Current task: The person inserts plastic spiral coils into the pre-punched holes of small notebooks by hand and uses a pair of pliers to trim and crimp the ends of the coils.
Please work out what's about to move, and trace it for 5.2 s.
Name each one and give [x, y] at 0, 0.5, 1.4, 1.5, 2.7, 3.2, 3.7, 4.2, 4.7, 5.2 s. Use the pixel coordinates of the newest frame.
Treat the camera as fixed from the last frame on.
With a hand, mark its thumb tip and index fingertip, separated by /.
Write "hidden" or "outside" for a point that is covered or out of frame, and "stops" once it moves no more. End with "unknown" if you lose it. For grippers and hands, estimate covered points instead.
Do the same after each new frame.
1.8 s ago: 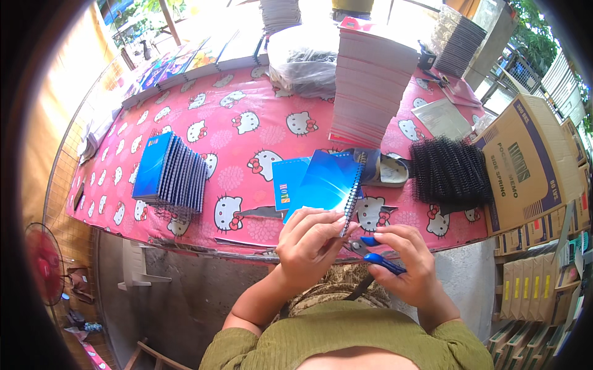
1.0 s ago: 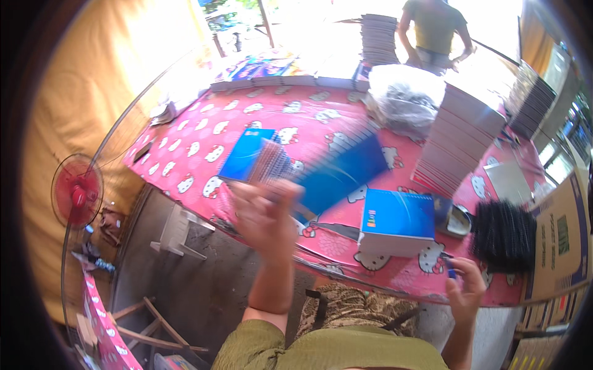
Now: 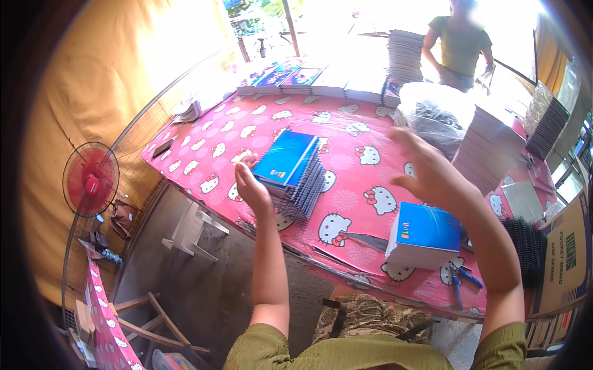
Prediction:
blue pocket notebook: [429, 228] [429, 228] [441, 230] [443, 232] [424, 227] [434, 223] [438, 221] [439, 222] stops
black plastic spiral coil: hidden hidden hidden hidden hidden [523, 231] [495, 229] [491, 237] [477, 229] [474, 227]
left hand: [237, 163]/[251, 155] [240, 168]/[260, 159] [363, 212]/[361, 179] [380, 212]/[372, 178] [438, 226]/[442, 197] [448, 228]/[451, 217] [454, 226]/[454, 212] [457, 227]/[456, 217] stops
right hand: [394, 180]/[392, 138] [319, 163]/[311, 136] [453, 229]/[469, 220] [454, 231]/[470, 222] [436, 239]/[452, 225] [519, 231]/[524, 233] [487, 235]/[493, 225] [479, 236]/[483, 223] [469, 231]/[476, 221] [464, 226]/[471, 223]

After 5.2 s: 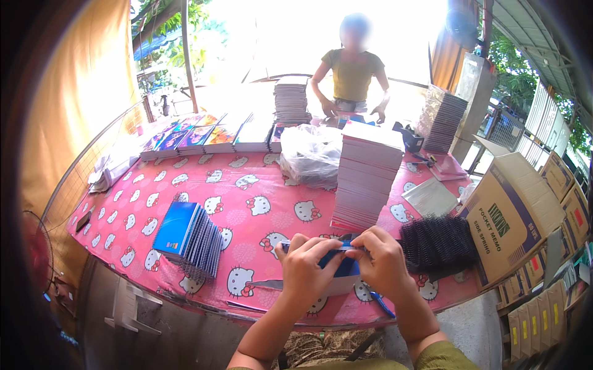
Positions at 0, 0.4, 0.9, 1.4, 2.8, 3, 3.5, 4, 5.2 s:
blue pocket notebook: [329, 253] [325, 260] [325, 258] [331, 253] [327, 255] [328, 254] [302, 229] [323, 257] [160, 212]
blue-grey rubber slipper: hidden hidden [358, 246] [410, 218] [334, 211] [357, 212] [376, 257] stops
black plastic spiral coil: [361, 246] [359, 258] [380, 259] [383, 255] [330, 241] [331, 239] [310, 233] [340, 260] [146, 190]
left hand: [343, 254]/[339, 246] [341, 262]/[337, 253] [343, 260]/[333, 246] [349, 256]/[335, 242] [298, 246]/[293, 226] [298, 246]/[295, 230] [306, 259]/[293, 260] [334, 288]/[326, 280] [127, 218]/[127, 227]
right hand: [352, 249]/[357, 243] [354, 255]/[353, 249] [379, 261]/[384, 251] [386, 238]/[377, 216] [356, 224]/[351, 208] [375, 234]/[379, 218] [460, 252]/[475, 235] [374, 313]/[392, 285] [386, 308]/[395, 292]

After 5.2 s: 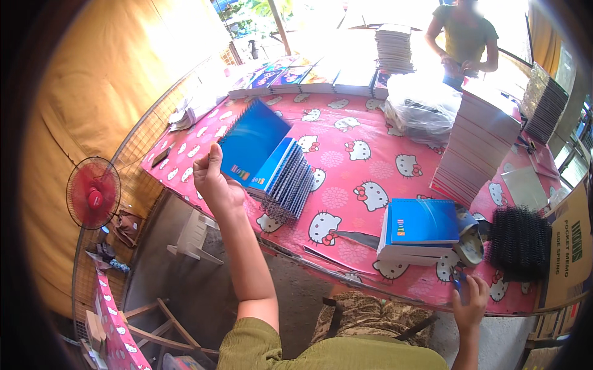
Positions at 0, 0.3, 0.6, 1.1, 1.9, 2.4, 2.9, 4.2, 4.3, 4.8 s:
blue pocket notebook: [252, 143] [320, 183] [286, 136] [272, 162] [268, 159] stops
blue pocket notebook: [423, 221] [423, 221] [423, 221] [423, 221] [436, 222] [432, 219] [432, 221] [447, 218] [443, 216] [438, 218]
black plastic spiral coil: [237, 120] [244, 129] [250, 137] [259, 149] hidden hidden hidden hidden hidden hidden
left hand: [212, 148]/[210, 157] [316, 173]/[301, 160] [210, 177]/[197, 169] [223, 170]/[251, 162] [377, 202]/[371, 177] [393, 216]/[390, 194] [399, 212]/[401, 198] [402, 197]/[399, 191] [399, 192]/[395, 188] [413, 215]/[415, 188]
right hand: [456, 294]/[470, 279] [442, 239]/[459, 194] [291, 119]/[288, 70] [287, 138]/[289, 134] [456, 225]/[464, 217] [450, 224]/[452, 217] [453, 224]/[452, 219] [463, 224]/[469, 210] [462, 222]/[468, 208] [456, 224]/[478, 202]

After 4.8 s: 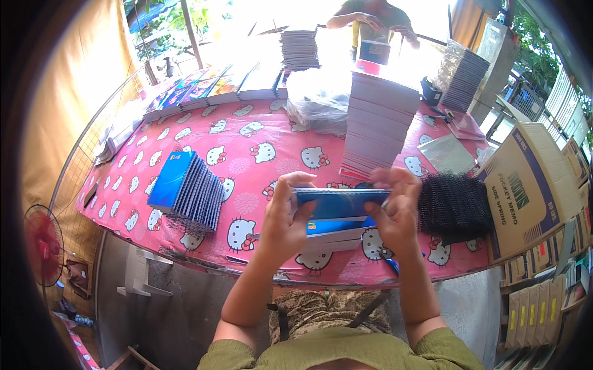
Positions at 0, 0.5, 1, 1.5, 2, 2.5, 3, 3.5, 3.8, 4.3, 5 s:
blue pocket notebook: [339, 203] [323, 207] [328, 204] [332, 205] [332, 209] [332, 212] [327, 208] [330, 218] [336, 210] [347, 207] [335, 209]
blue-grey rubber slipper: [378, 187] [378, 187] [378, 187] [378, 187] [378, 187] [378, 187] [378, 187] [378, 187] [389, 189] [399, 176] [365, 154]
black plastic spiral coil: hidden hidden hidden [455, 180] [399, 202] [371, 208] [370, 206] [389, 229] [405, 214] [405, 210] [348, 190]
left hand: [316, 204]/[309, 178] [324, 218]/[316, 181] [348, 208]/[350, 195] [352, 204]/[348, 191] [354, 209]/[349, 197] [352, 211]/[347, 195] [351, 211]/[349, 201] [349, 221]/[344, 208] [353, 210]/[341, 195] [359, 205]/[346, 191] [315, 194]/[306, 174]
right hand: [367, 203]/[383, 177] [342, 217]/[350, 197] [442, 188]/[453, 188] [455, 177]/[458, 172] [388, 206]/[389, 191] [365, 214]/[375, 202] [360, 211]/[368, 200] [401, 185]/[406, 185] [402, 213]/[408, 196] [398, 195]/[401, 179] [366, 175]/[364, 162]

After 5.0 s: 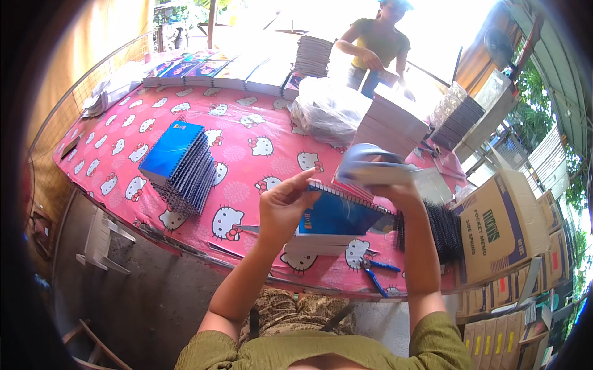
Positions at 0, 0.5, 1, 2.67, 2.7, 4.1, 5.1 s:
blue pocket notebook: [339, 212] [344, 203] [327, 216] [171, 145] stops
blue pocket notebook: [358, 221] [358, 221] [358, 221] [360, 206] [360, 202] [335, 210] [330, 209]
blue-grey rubber slipper: [375, 167] [379, 220] [384, 209] stops
black plastic spiral coil: [350, 197] [348, 188] [347, 225] [154, 134] [154, 134] [154, 134] hidden
black plastic spiral coil: hidden hidden hidden hidden hidden [450, 218] [381, 210]
left hand: [318, 195]/[313, 174] [331, 192]/[325, 180] [347, 252]/[336, 248] [195, 164]/[160, 141] [216, 171]/[174, 140] [350, 209]/[350, 205] [347, 216]/[345, 203]
right hand: [366, 187]/[367, 175] [370, 235]/[382, 225] [366, 283]/[375, 265] [373, 207]/[387, 198] [375, 206]/[390, 197] [450, 218]/[457, 218] [374, 215]/[376, 204]

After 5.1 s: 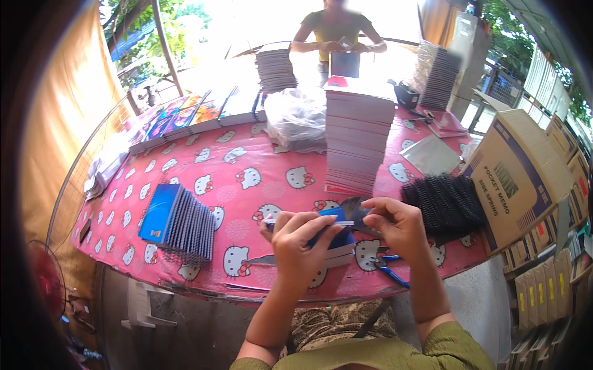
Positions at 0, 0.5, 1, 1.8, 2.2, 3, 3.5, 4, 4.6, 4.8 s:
blue pocket notebook: [313, 229] [315, 232] [317, 230] [320, 239] [324, 236] [336, 226] [334, 224] [329, 224] [320, 231] [321, 231]
blue-handled pliers: [386, 266] [386, 266] [386, 266] [386, 266] [386, 266] [386, 266] [386, 266] [386, 266] [385, 268] [356, 274]
blue-grey rubber slipper: [358, 215] [358, 215] [358, 215] [358, 215] [375, 208] [375, 181] [352, 181] [372, 192] [374, 218] [374, 218]
black plastic spiral coil: [372, 211] [355, 223] [355, 222] [358, 241] [379, 241] [367, 217] [343, 210] [334, 212] [341, 235] [341, 233]
left hand: [336, 229]/[329, 217] [336, 228]/[327, 214] [335, 228]/[323, 216] [337, 246]/[330, 232] [338, 236]/[327, 218] [340, 220]/[326, 198] [300, 216]/[293, 198] [307, 220]/[300, 203] [333, 265]/[328, 256] [332, 265]/[328, 257]
right hand: [366, 219]/[365, 207] [355, 230]/[353, 218] [345, 228]/[352, 213] [361, 225]/[361, 224] [388, 231]/[397, 217] [379, 200]/[370, 180] [355, 200]/[343, 182] [391, 211]/[394, 194] [378, 276]/[384, 259] [352, 285]/[360, 260]

